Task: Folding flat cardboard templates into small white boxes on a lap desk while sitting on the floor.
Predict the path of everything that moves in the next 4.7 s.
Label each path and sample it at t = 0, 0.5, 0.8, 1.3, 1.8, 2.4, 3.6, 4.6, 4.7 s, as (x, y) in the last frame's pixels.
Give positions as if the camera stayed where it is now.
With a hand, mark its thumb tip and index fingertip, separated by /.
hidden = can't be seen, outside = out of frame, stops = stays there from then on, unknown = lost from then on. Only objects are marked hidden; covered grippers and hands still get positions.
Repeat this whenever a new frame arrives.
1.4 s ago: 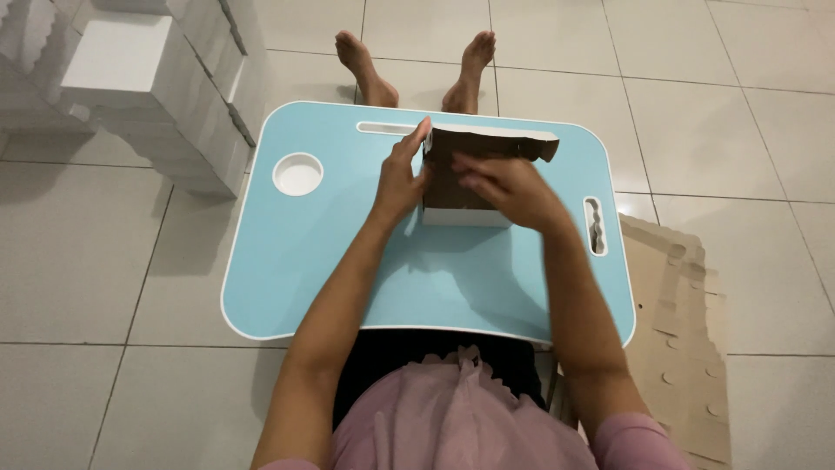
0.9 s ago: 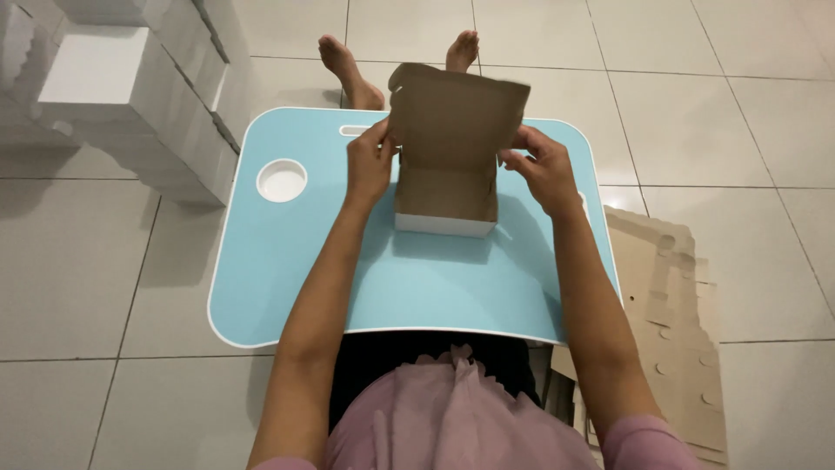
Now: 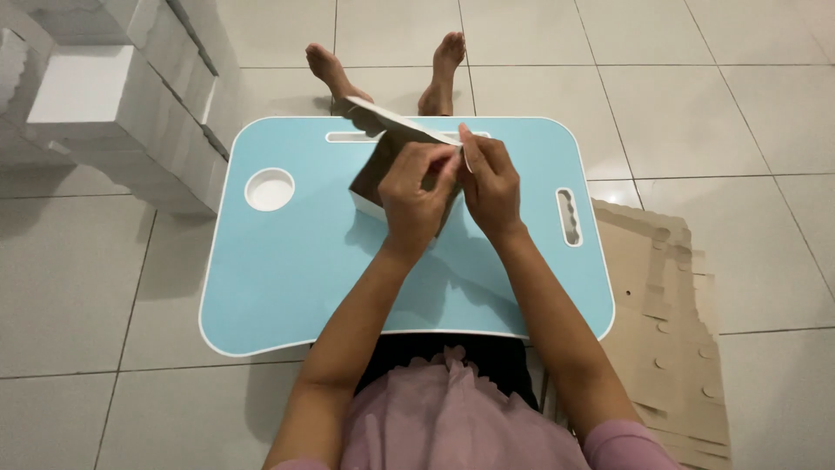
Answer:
small white cardboard box: (398, 167) (395, 170) (394, 174) (392, 173) (390, 174) (438, 193) (470, 184) stops
left hand: (464, 154)/(458, 148) (448, 156)/(448, 148) (448, 160)/(453, 152) (446, 164)/(451, 158) (450, 175)/(454, 170) (398, 158)/(371, 136) (422, 169)/(424, 165) (432, 179)/(427, 178) (432, 179)/(425, 179)
right hand: (458, 155)/(460, 125) (463, 162)/(462, 152) (463, 163)/(460, 154) (458, 168)/(461, 162) (445, 186)/(463, 146) (476, 158)/(486, 127) (450, 163)/(450, 160) (435, 174)/(443, 173) (431, 176)/(436, 174)

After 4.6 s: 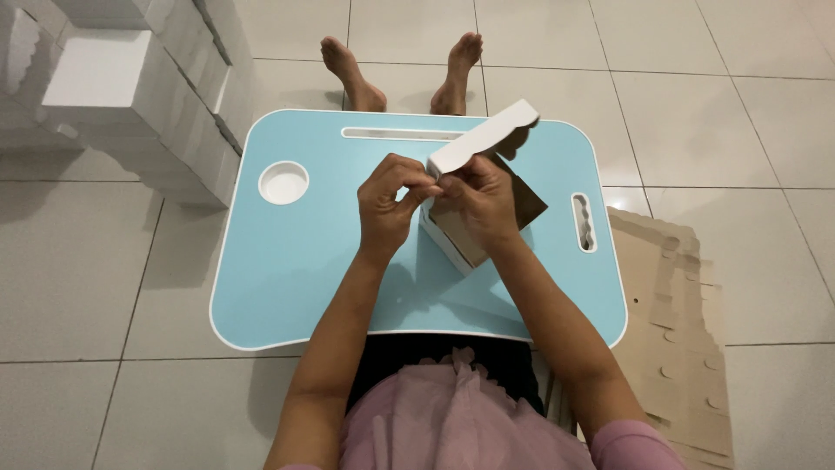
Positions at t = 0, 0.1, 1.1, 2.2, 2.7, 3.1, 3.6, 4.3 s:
small white cardboard box: (480, 189) (479, 186) (436, 184) (445, 205) (446, 202) (447, 206) (441, 204) (442, 200)
left hand: (441, 181)/(436, 179) (441, 181)/(433, 181) (382, 161)/(382, 123) (368, 186)/(372, 146) (413, 242)/(427, 207) (411, 238)/(419, 205) (395, 238)/(380, 201) (424, 196)/(409, 154)
right hand: (442, 176)/(450, 175) (438, 177)/(444, 176) (491, 157)/(490, 159) (517, 172)/(507, 155) (502, 250)/(496, 233) (487, 237)/(489, 204) (451, 231)/(442, 207) (467, 201)/(481, 155)

